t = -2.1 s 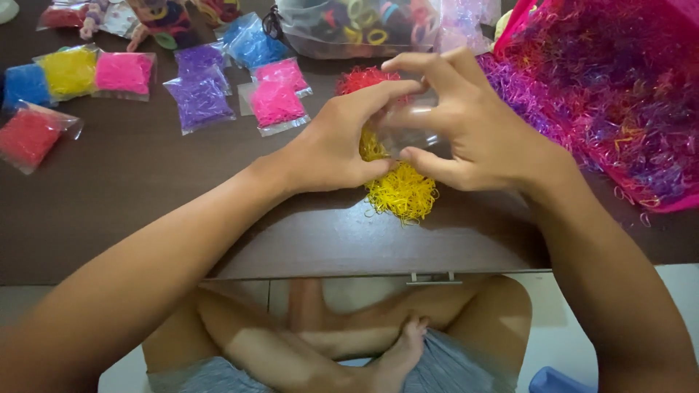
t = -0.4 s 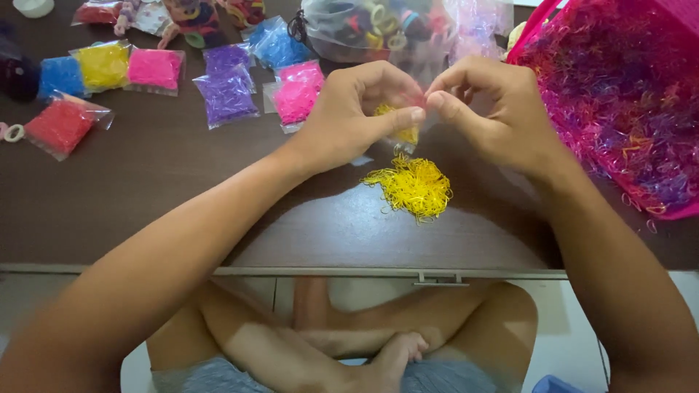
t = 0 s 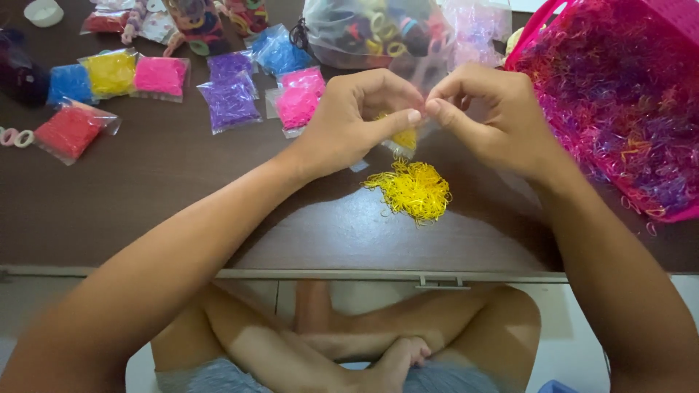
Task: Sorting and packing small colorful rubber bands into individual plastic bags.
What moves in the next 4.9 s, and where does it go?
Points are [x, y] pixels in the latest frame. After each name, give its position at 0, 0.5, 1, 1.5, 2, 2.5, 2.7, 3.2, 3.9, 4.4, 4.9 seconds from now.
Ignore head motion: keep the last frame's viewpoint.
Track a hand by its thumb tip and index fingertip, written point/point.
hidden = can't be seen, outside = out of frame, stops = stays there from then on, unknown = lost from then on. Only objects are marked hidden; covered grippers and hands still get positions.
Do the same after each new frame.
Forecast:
clear plastic bag with yellow rubber bands: [411, 116] [408, 116] [401, 121] [411, 112] [416, 110] [420, 110] [419, 108] [422, 99] [420, 105] [423, 109] [420, 113]
left hand: [414, 120]/[418, 105] [413, 117]/[417, 96] [415, 128]/[415, 77] [408, 112]/[409, 72] [417, 121]/[416, 86] [414, 129]/[416, 78] [413, 127]/[414, 81] [408, 111]/[409, 71] [406, 118]/[408, 80] [408, 126]/[414, 92] [409, 126]/[412, 95]
right hand: [431, 110]/[428, 110] [428, 114]/[427, 114] [428, 118]/[427, 113] [439, 111]/[436, 112] [432, 115]/[427, 111] [425, 122]/[428, 108] [426, 123]/[430, 104] [437, 104]/[444, 49] [444, 98]/[445, 48] [438, 92]/[445, 74] [437, 95]/[447, 91]

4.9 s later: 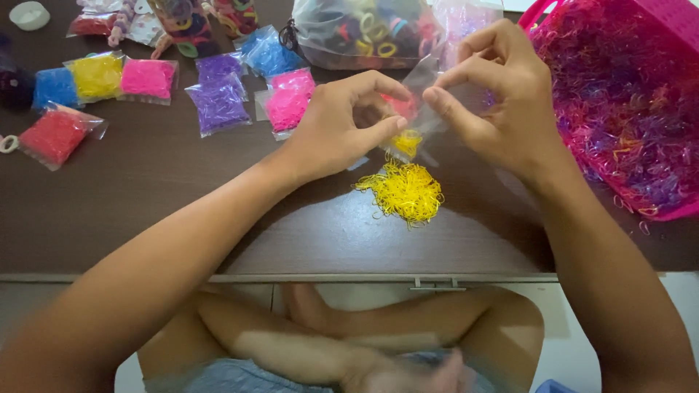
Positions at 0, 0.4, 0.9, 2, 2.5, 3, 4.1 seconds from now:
clear plastic bag with yellow rubber bands: [414, 112] [408, 110] [401, 105] [379, 68] [379, 77] [394, 104] [401, 123]
pinch of yellow rubber bands: hidden hidden hidden [396, 157] [403, 145] [465, 67] hidden
left hand: [403, 126]/[406, 95] [398, 138]/[404, 54] [390, 141]/[405, 68] [381, 112]/[380, 29] [377, 116]/[381, 35] [375, 136]/[399, 58] [389, 158]/[406, 55]
right hand: [431, 94]/[441, 90] [423, 96]/[428, 96] [437, 124]/[425, 115] [411, 159]/[396, 151] [417, 145]/[411, 141] [467, 70]/[470, 61] [448, 151]/[430, 134]

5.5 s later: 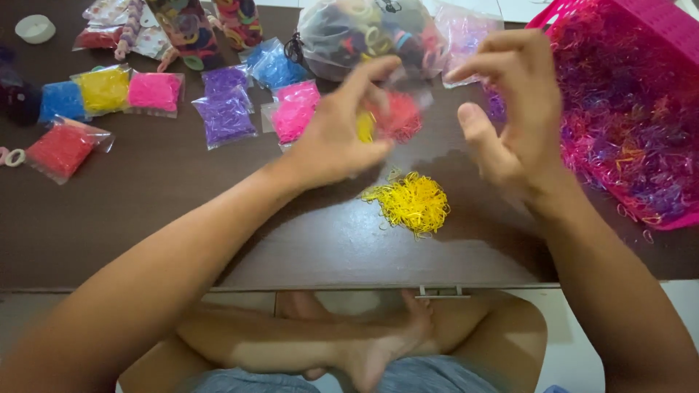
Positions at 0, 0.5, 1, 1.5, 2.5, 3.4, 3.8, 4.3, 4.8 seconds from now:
clear plastic bag with yellow rubber bands: [387, 109] [370, 87] [374, 89] [375, 89] [397, 138] [387, 153] [379, 161] [377, 162] [380, 94]
left hand: [379, 144]/[396, 60] [373, 125]/[374, 42] [374, 128]/[377, 48] [375, 129]/[379, 48] [396, 177]/[417, 109] [359, 185]/[428, 143] [361, 188]/[432, 142] [358, 186]/[430, 140] [362, 138]/[406, 84]
right hand: [461, 121]/[445, 88] [419, 168]/[384, 170] [426, 165]/[395, 172] [421, 163]/[415, 160] [436, 111]/[430, 124] [420, 169]/[402, 158] [417, 170]/[394, 175] [418, 167]/[386, 174] [465, 105]/[453, 80]

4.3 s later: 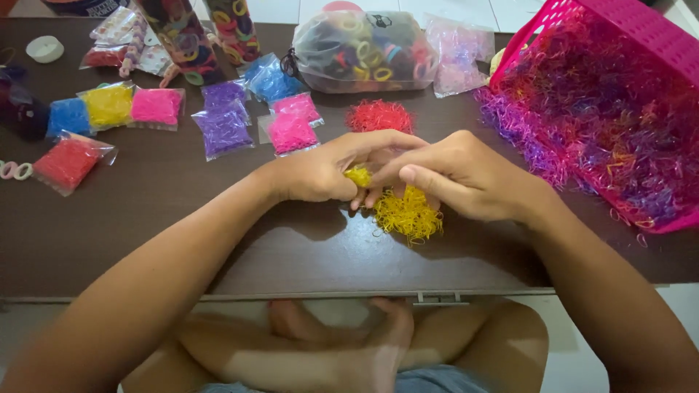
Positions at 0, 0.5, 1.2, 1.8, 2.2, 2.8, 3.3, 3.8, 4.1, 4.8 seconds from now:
clear plastic bag with yellow rubber bands: [371, 172] [374, 107] [368, 97] [369, 99] [379, 111] [386, 145] [393, 153] [390, 154] [396, 163] [398, 157]
pinch of yellow rubber bands: hidden hidden [424, 183] [418, 180] [426, 175] [440, 120] [415, 136] hidden hidden hidden
left hand: [354, 196]/[423, 150] [357, 150]/[399, 98] [359, 145]/[390, 86] [360, 149]/[392, 87] [367, 157]/[398, 99] [379, 176]/[408, 123] [392, 185]/[412, 132] [385, 178]/[412, 116] [395, 188]/[419, 130] [401, 183]/[421, 127]
right hand: [410, 177]/[381, 185] [456, 117]/[443, 94] [459, 175]/[419, 178] [433, 179]/[423, 169] [436, 173]/[421, 165] [443, 122]/[446, 109] [424, 139]/[419, 129] [436, 179]/[405, 157] [408, 193]/[390, 184] [410, 178]/[401, 169]

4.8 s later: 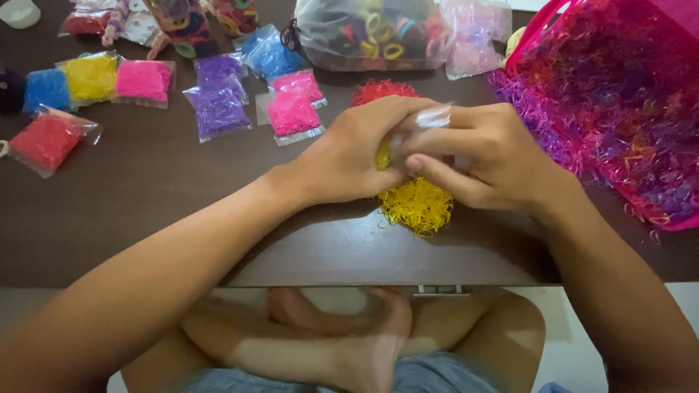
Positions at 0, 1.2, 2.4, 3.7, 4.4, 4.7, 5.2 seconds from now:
clear plastic bag with yellow rubber bands: [406, 142] [418, 109] [423, 120] [423, 123] [418, 123] [414, 117] [412, 116]
left hand: [409, 169]/[433, 109] [408, 153]/[428, 82] [412, 160]/[433, 95] [410, 163]/[432, 99] [409, 161]/[428, 96] [408, 153]/[422, 87] [408, 151]/[420, 87]
right hand: [419, 164]/[409, 155] [403, 336]/[423, 303] [465, 311]/[435, 321] [409, 325]/[402, 322] [388, 335]/[395, 314] [388, 381]/[385, 352] [470, 245]/[447, 163]

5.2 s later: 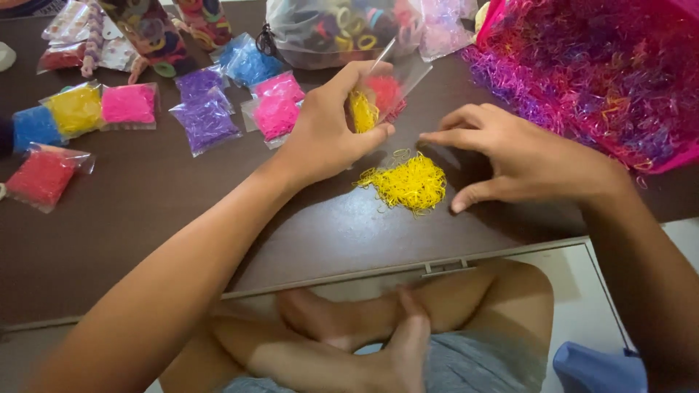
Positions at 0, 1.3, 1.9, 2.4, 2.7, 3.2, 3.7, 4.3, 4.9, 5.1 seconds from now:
pinch of yellow rubber bands: hidden [430, 151] [428, 150] [438, 78] [431, 82] [440, 139] [435, 117] [432, 143] [429, 133] [428, 135]
left hand: [385, 132]/[387, 68] [383, 135]/[386, 74] [376, 132]/[378, 67] [372, 136]/[378, 73] [374, 138]/[380, 73] [368, 127]/[369, 64] stops
right hand: [458, 215]/[426, 140] [442, 155]/[424, 151] [440, 160]/[429, 155] [445, 92]/[441, 81] [437, 92]/[433, 80] [451, 144]/[429, 138] [446, 126]/[438, 116] [438, 142]/[422, 135] [451, 125]/[430, 117] [443, 139]/[428, 132]

